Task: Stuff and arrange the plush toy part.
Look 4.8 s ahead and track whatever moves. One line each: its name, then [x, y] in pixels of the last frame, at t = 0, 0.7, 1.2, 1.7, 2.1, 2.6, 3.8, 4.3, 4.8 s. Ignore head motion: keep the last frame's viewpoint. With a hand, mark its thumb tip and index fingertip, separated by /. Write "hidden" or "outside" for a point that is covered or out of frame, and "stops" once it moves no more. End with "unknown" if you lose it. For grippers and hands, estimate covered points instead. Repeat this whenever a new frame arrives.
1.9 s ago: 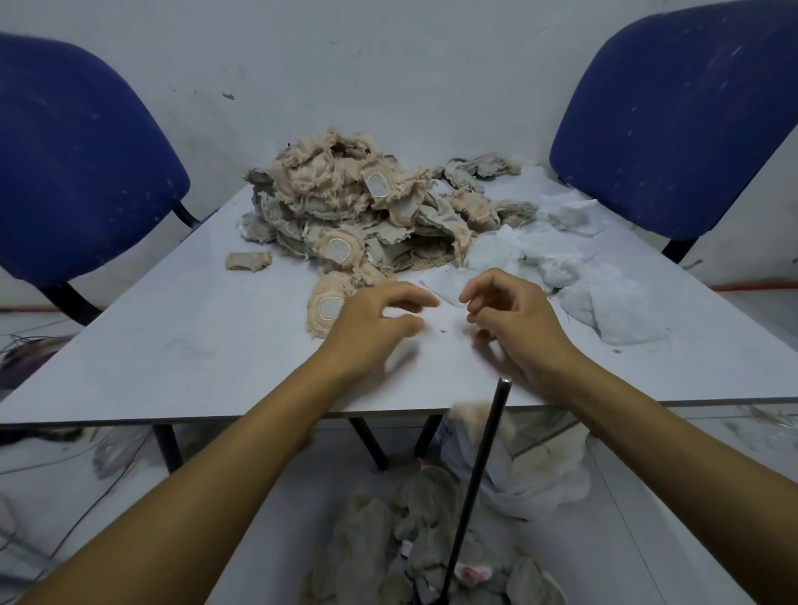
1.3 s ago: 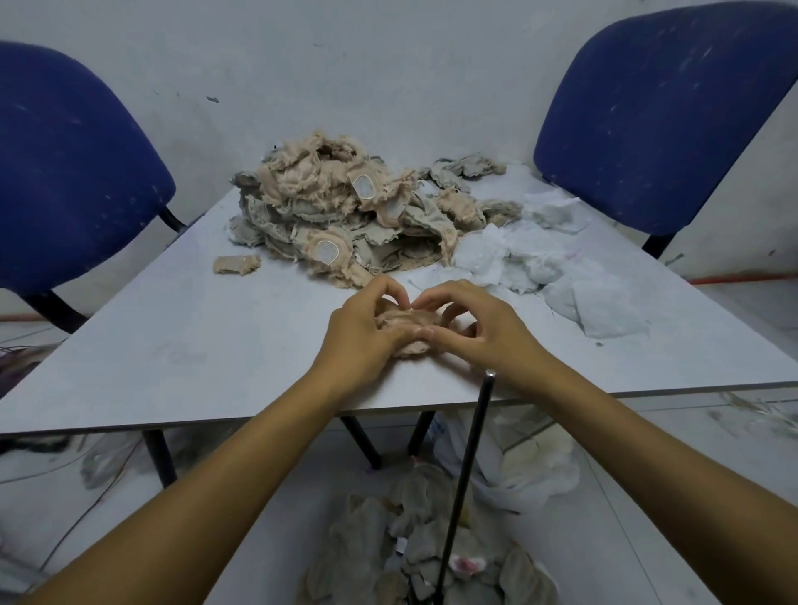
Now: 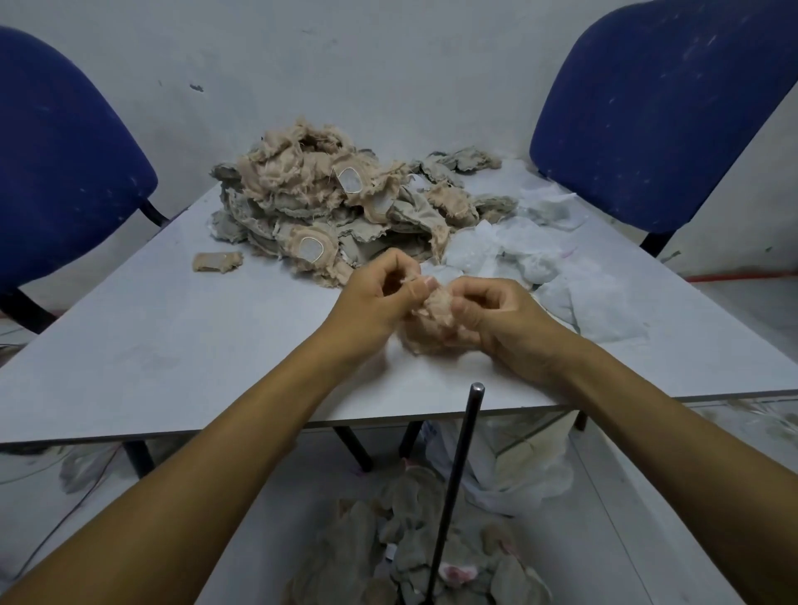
beige plush part with white patch: [433, 312] [428, 297] [417, 378] hidden hidden hidden hidden hidden hidden
beige plush part: hidden hidden [418, 315] [445, 296] [429, 318] [440, 311] [446, 459] hidden hidden
beige plush part: hidden hidden hidden hidden hidden [423, 349] [432, 330] [416, 318] [441, 298]
left hand: [431, 283]/[420, 289] [413, 293]/[404, 292] [409, 356]/[442, 348] [432, 321]/[430, 310] [410, 310]/[415, 310] [420, 327]/[421, 305] [434, 285]/[446, 310] [420, 284]/[403, 294] [439, 301]/[429, 310]
right hand: [448, 299]/[432, 307] [445, 303]/[470, 311] [414, 328]/[412, 309] [433, 308]/[436, 278] [423, 322]/[415, 295] [420, 308]/[433, 309] [434, 311]/[452, 272] [420, 320]/[425, 298] [444, 298]/[446, 299]

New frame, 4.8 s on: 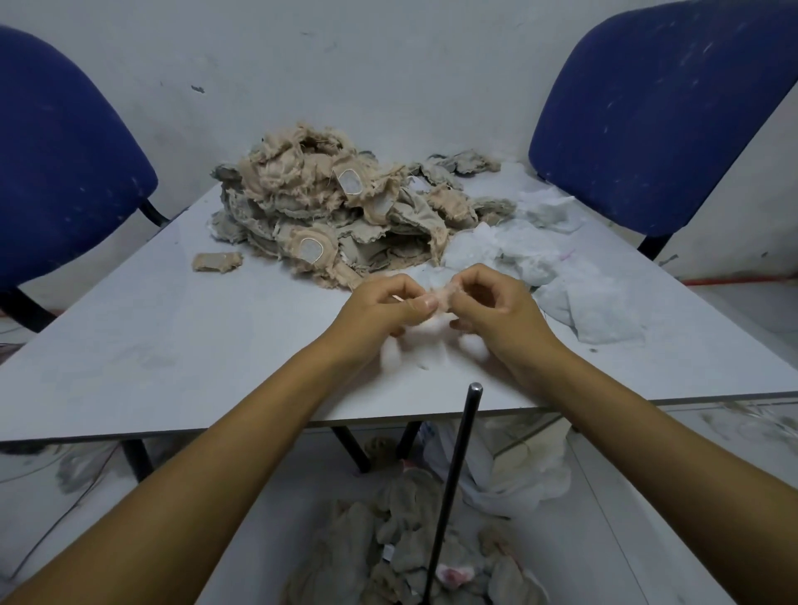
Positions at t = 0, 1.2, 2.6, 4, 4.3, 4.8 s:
beige plush part: [440, 299] [454, 407] hidden hidden hidden hidden
beige plush part: [348, 277] [350, 272] [426, 319] [429, 478] hidden hidden
left hand: [437, 302]/[428, 311] [381, 298]/[375, 275] [431, 330]/[422, 328] [425, 318]/[437, 308] [377, 306]/[351, 283] [376, 304]/[353, 289]
right hand: [442, 299]/[445, 300] [451, 328]/[420, 319] [438, 314]/[441, 287] [470, 319]/[443, 292] [463, 325]/[428, 319] [460, 326]/[425, 324]

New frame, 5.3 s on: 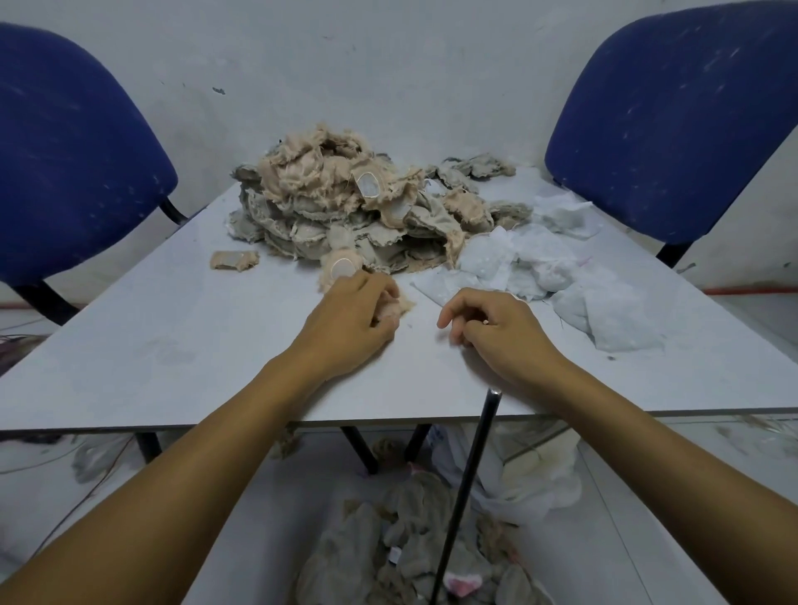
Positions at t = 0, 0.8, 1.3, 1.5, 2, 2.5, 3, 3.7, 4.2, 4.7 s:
beige plush part: [391, 306] [426, 326] [441, 340] [440, 334] [444, 319] [448, 307] [461, 284] [454, 287] hidden hidden
beige plush part: hidden hidden hidden hidden [441, 364] [441, 364] [441, 364] [441, 364] [436, 346] [435, 313]
left hand: [396, 316]/[396, 292] [413, 313]/[424, 303] [439, 313]/[444, 290] [444, 311]/[446, 288] [444, 293]/[444, 268] [446, 295]/[449, 294] [450, 287]/[462, 295] [444, 280]/[454, 275] [432, 318]/[423, 314] [422, 307]/[433, 269]
right hand: [474, 331]/[440, 327] [437, 316]/[435, 285] [439, 313]/[449, 315] [449, 307]/[451, 305] [450, 305]/[447, 282] [435, 314]/[449, 306] [461, 286]/[474, 292] [448, 298]/[460, 283] [431, 324]/[432, 312] [435, 319]/[430, 276]

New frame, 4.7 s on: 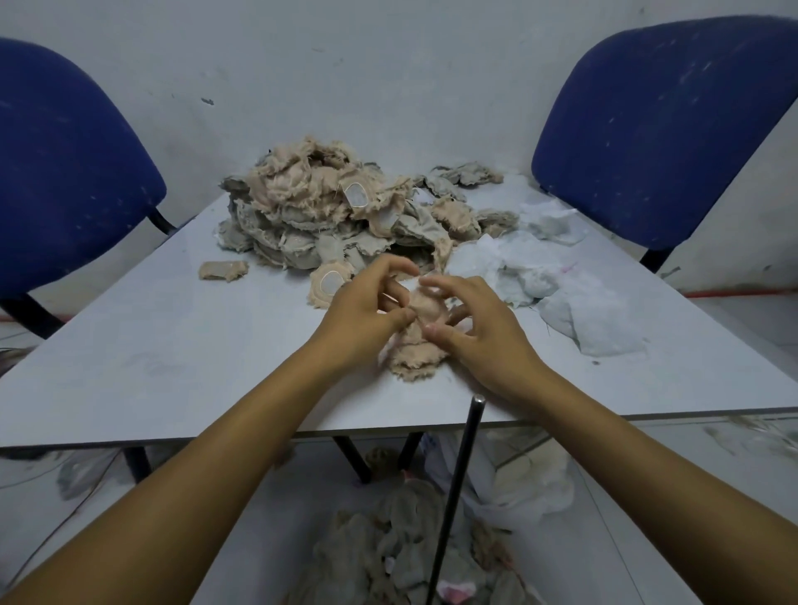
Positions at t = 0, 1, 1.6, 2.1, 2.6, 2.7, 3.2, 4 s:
beige plush part: [421, 322] [434, 307] [463, 296] [434, 272] hidden hidden hidden hidden
beige plush part: hidden [405, 358] [405, 358] [405, 358] [400, 342] [408, 335] [412, 338] [469, 308]
left hand: [410, 315]/[421, 278] [417, 309]/[435, 275] [446, 300]/[458, 273] [421, 270]/[433, 279] [417, 347]/[416, 322] [412, 345]/[419, 312] [404, 342]/[399, 332] [440, 325]/[452, 307]
right hand: [423, 327]/[417, 285] [433, 319]/[437, 320] [459, 299]/[469, 308] [446, 316]/[456, 295] [417, 339]/[417, 327] [417, 337]/[416, 316] [413, 351]/[413, 340] [459, 307]/[475, 310]

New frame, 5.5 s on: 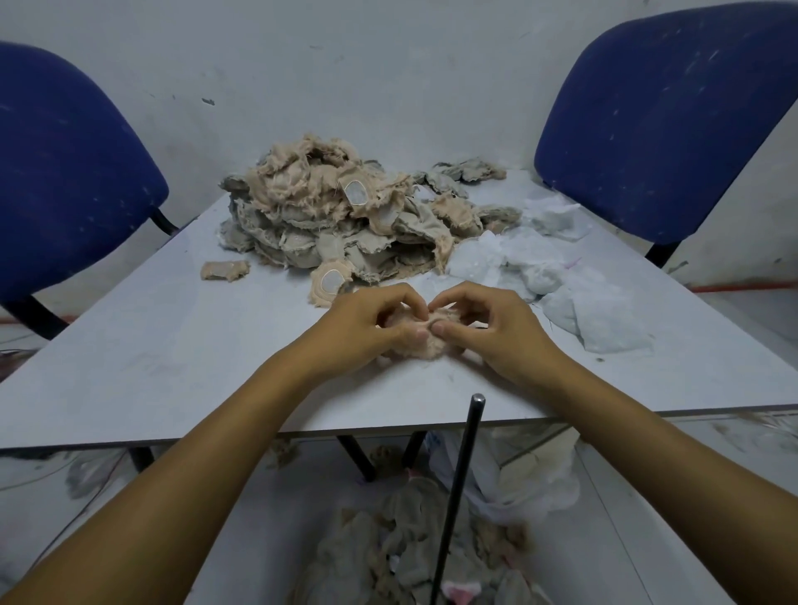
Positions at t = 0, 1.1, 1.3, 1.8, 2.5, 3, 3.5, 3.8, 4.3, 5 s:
beige plush part: [424, 334] [442, 310] [434, 324] hidden hidden hidden hidden hidden hidden hidden
beige plush part with white and yellow patch: [330, 282] [330, 282] [330, 282] [350, 291] [433, 338] [442, 308] [441, 320] [450, 308] [427, 376] [427, 376]
left hand: [426, 330]/[427, 319] [435, 322]/[429, 303] [428, 323]/[432, 312] [371, 313]/[357, 327] [437, 335]/[429, 331] [451, 327]/[434, 323] [439, 297]/[418, 319] [450, 296]/[427, 317] [426, 328]/[461, 314] [441, 265]/[446, 255]
right hand: [430, 327]/[428, 309] [454, 311]/[473, 314] [454, 327]/[458, 315] [467, 336]/[445, 317] [439, 315]/[433, 313] [442, 308]/[460, 318] [436, 334]/[442, 337] [453, 314]/[464, 316] [487, 319]/[472, 286] [473, 303]/[467, 273]

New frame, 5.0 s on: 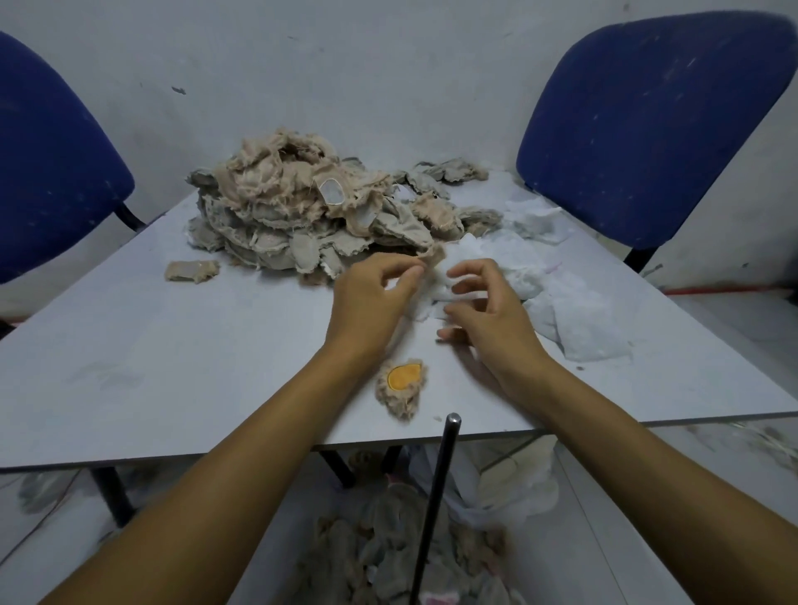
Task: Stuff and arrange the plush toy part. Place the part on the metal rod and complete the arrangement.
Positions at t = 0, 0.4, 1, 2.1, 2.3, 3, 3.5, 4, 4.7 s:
beige plush part: [424, 264] [409, 311] [393, 341] [411, 348] [404, 339] [402, 395] hidden hidden hidden
bunch of beige plush parts: [349, 197] [349, 197] [349, 197] [349, 197] [349, 197] [349, 197] [350, 202] [321, 201] [359, 269]
left hand: [420, 269]/[425, 259] [389, 314]/[401, 270] [385, 319]/[394, 318] [404, 332]/[396, 337] [397, 326]/[394, 323] [411, 329]/[425, 348] [342, 240]/[350, 194] [332, 226]/[344, 209] [369, 316]/[385, 291]
right hand: [452, 309]/[446, 278] [424, 310]/[421, 292] [398, 358]/[404, 341] [414, 341]/[427, 341] [415, 337]/[426, 334] [442, 322]/[423, 322] [397, 248]/[379, 209] [341, 232]/[352, 191] [421, 311]/[425, 317]

